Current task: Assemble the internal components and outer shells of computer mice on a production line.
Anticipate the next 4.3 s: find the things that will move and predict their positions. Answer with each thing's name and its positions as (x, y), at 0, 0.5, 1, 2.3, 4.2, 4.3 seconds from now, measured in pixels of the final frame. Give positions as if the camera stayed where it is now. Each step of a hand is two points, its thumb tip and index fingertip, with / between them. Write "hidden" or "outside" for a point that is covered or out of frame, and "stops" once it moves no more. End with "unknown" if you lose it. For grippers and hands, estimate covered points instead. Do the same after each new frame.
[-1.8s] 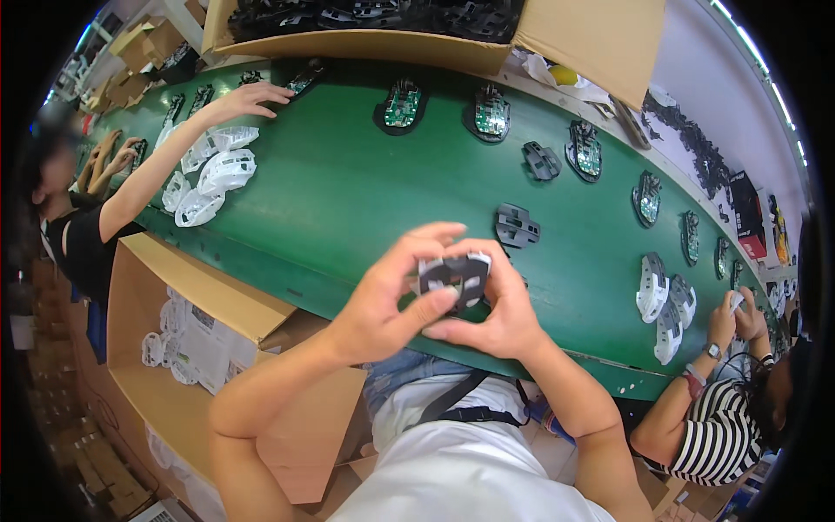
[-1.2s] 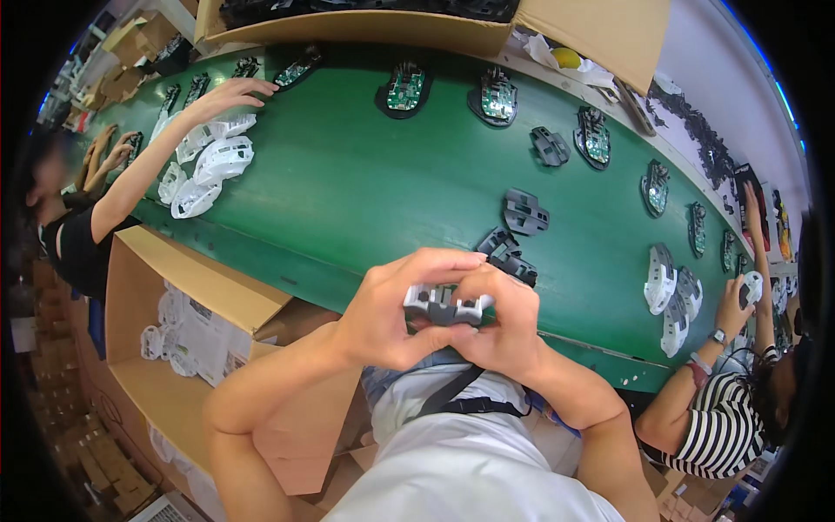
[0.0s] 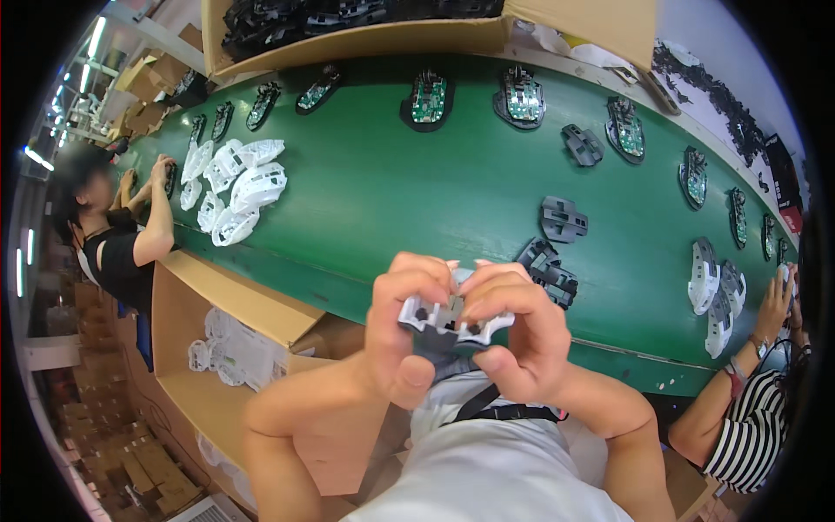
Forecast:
white mouse shell: (454, 313) (327, 331) (477, 293) (659, 309) stops
black mouse button plate: (446, 345) (343, 340) (525, 277) hidden hidden hidden
white mouse shell: (258, 185) (258, 185) (258, 185) (262, 148) (423, 292) (440, 285)
black mouse button plate: (564, 219) (564, 219) (564, 219) (571, 220) (438, 289) (456, 284)
left hand: (427, 367)/(440, 292) (232, 468)/(241, 340) (442, 372)/(399, 360) (257, 145)/(249, 142) (452, 333)/(457, 268) (463, 325)/(471, 264)
right hand: (459, 368)/(465, 313) (311, 441)/(294, 347) (530, 448)/(435, 300) (567, 229)/(578, 188) (435, 320)/(432, 226) (445, 313)/(445, 222)

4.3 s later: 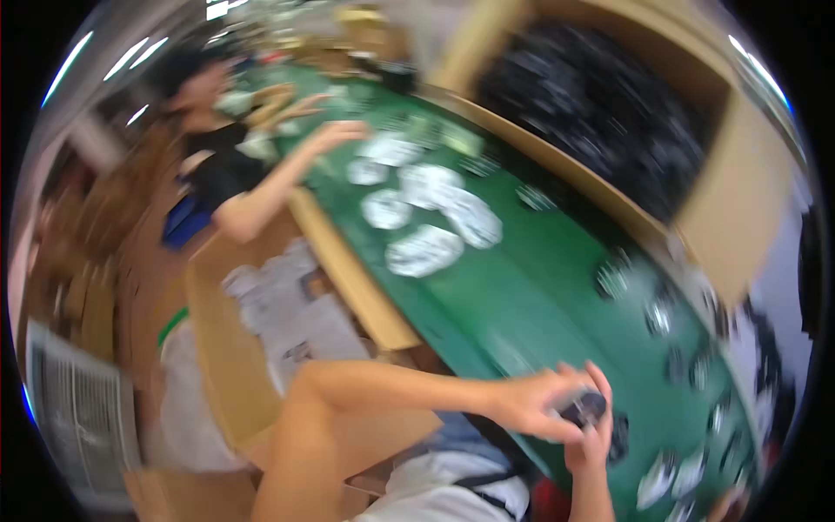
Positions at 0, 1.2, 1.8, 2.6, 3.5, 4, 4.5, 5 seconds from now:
white mouse shell: (569, 403) (543, 379) (537, 404) (538, 387) (610, 376) stops
black mouse button plate: (586, 408) (563, 377) (532, 424) (518, 410) (628, 362) stops
white mouse shell: (424, 251) (424, 251) (424, 251) (424, 251) (424, 251) (424, 251) (452, 269) (517, 324)
black mouse button plate: hidden hidden hidden hidden hidden hidden (550, 327) (564, 344)
black mouse button plate: (618, 437) (618, 437) (618, 437) (618, 437) (652, 412) (684, 361) (539, 301) (537, 287)
left hand: (572, 436)/(591, 399) (554, 417)/(573, 369) (530, 401)/(516, 384) (508, 403)/(531, 378) (604, 336)/(589, 305) (392, 284)/(389, 240) (454, 276)/(467, 256) (521, 337)/(533, 321)
right hand: (579, 424)/(585, 362) (538, 397)/(562, 352) (513, 427)/(545, 405) (531, 421)/(553, 406) (630, 408)/(659, 392) (668, 360)/(692, 341) (539, 335)/(571, 290) (575, 354)/(575, 336)

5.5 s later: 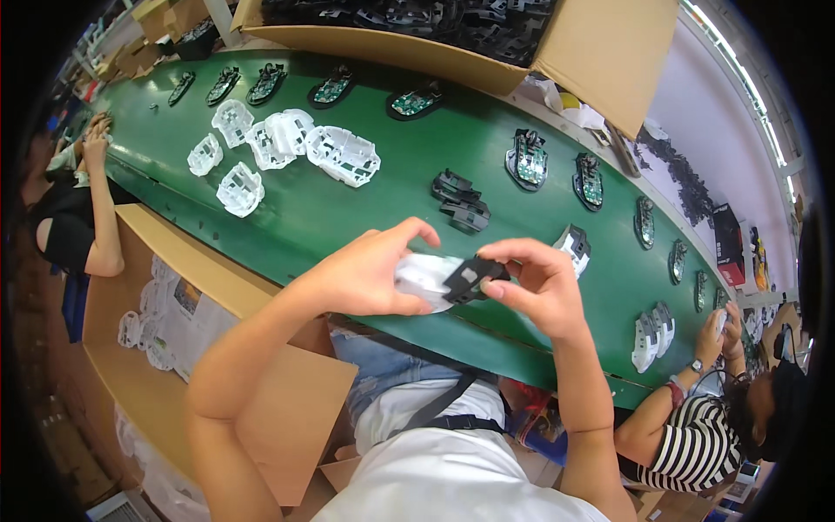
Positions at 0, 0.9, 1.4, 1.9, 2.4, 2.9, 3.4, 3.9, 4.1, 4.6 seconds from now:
white mouse shell: (428, 279) (421, 280) (432, 281) (430, 276) (409, 279) (404, 292) (418, 303) (423, 268) (433, 250) (435, 252)
black mouse button plate: (474, 278) (440, 299) (434, 291) (430, 312) (433, 273) (428, 294) (440, 308) (441, 243) (444, 227) (453, 234)
left hand: (425, 308)/(431, 253) (432, 303)/(445, 266) (449, 316)/(442, 270) (427, 317)/(424, 255) (430, 316)/(410, 273) (406, 320)/(403, 275) (389, 304)/(392, 287) (423, 262)/(419, 255) (437, 262)/(422, 242) (457, 299)/(445, 229)
right hand: (488, 289)/(483, 251) (457, 304)/(459, 281) (445, 299)/(451, 259) (435, 327)/(444, 271) (430, 286)/(432, 263) (421, 313)/(433, 284) (409, 320)/(427, 298) (430, 278)/(436, 230) (429, 277)/(440, 235) (417, 265)/(430, 228)

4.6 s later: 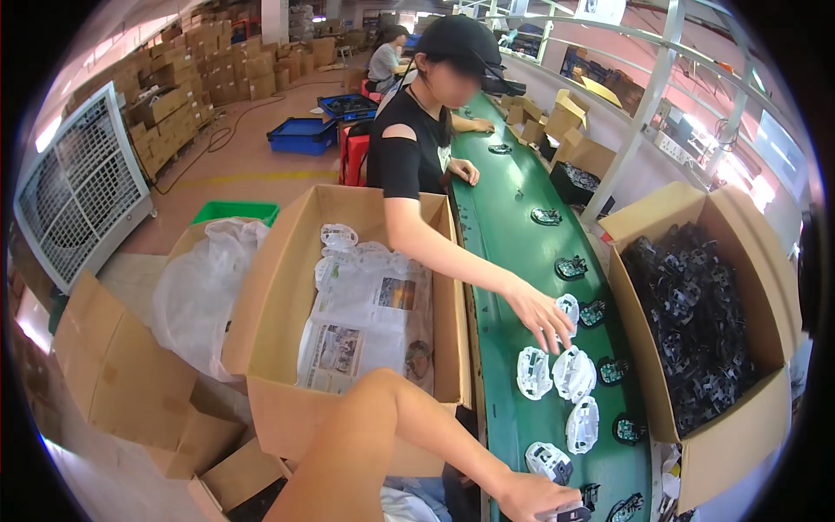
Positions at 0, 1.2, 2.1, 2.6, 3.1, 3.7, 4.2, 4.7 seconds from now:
white mouse shell: (558, 513) (547, 511) outside stops
black mouse button plate: (574, 514) (551, 517) outside hidden hidden outside stops
white mouse shell with black plate: (549, 462) (549, 462) (549, 462) (545, 479) (533, 506) stops
white mouse shell: (582, 424) (582, 424) (582, 424) (582, 424) (582, 424) (578, 448) (557, 443) (564, 455)
black mouse button plate: (601, 511) (601, 511) (601, 511) (595, 518) outside outside (610, 458) (609, 444)
left hand: outside/(574, 508) (544, 521)/(553, 502) (544, 473)/(564, 464) (523, 487)/(562, 464) (560, 465)/(599, 460) (573, 454)/(596, 443) (541, 455)/(569, 440) (528, 482)/(559, 451)
right hand: (541, 507)/(561, 495) (554, 519)/(551, 508) outside outside outside outside/(605, 517) (574, 471)/(590, 461) (560, 473)/(581, 469)

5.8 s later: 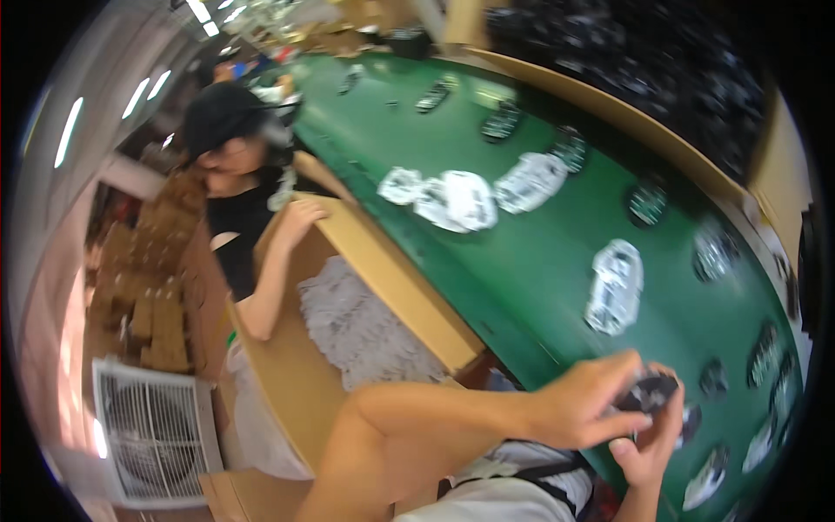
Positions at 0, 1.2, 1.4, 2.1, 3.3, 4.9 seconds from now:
white mouse shell: (635, 389) hidden hidden (595, 391) (671, 379) (671, 379)
black mouse button plate: (648, 393) (630, 383) (628, 383) (623, 376) (691, 357) (691, 357)
white mouse shell: (613, 287) (613, 287) (613, 287) (613, 287) (612, 285) (592, 317)
left hand: (635, 422)/(625, 389) (635, 413)/(642, 373) (637, 398)/(637, 361) (619, 339)/(606, 357) (589, 313)/(601, 281) (575, 343)/(585, 309)
right hand: (624, 444)/(650, 373) (592, 416)/(611, 385) (640, 383)/(628, 372) (642, 370)/(622, 355) (701, 165)/(700, 152) (609, 344)/(627, 313)

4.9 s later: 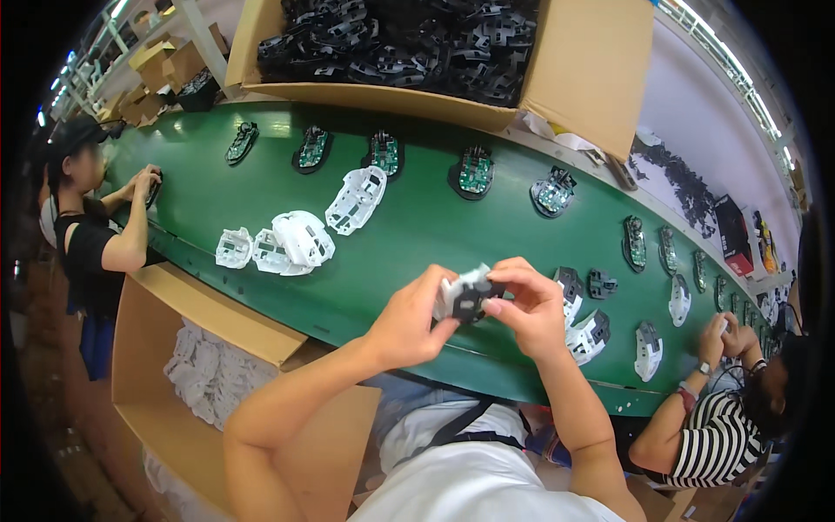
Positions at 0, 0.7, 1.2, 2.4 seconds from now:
white mouse shell: (461, 291) (462, 307) (434, 311) (426, 301)
black mouse button plate: (478, 299) (477, 312) (443, 310) (435, 307)
left hand: (456, 320)/(451, 288) (487, 334)/(456, 305) (461, 325)/(434, 307) (441, 316)/(418, 289)
right hand: (488, 306)/(491, 273) (502, 304)/(479, 299) (462, 294)/(446, 303) (454, 331)/(433, 276)

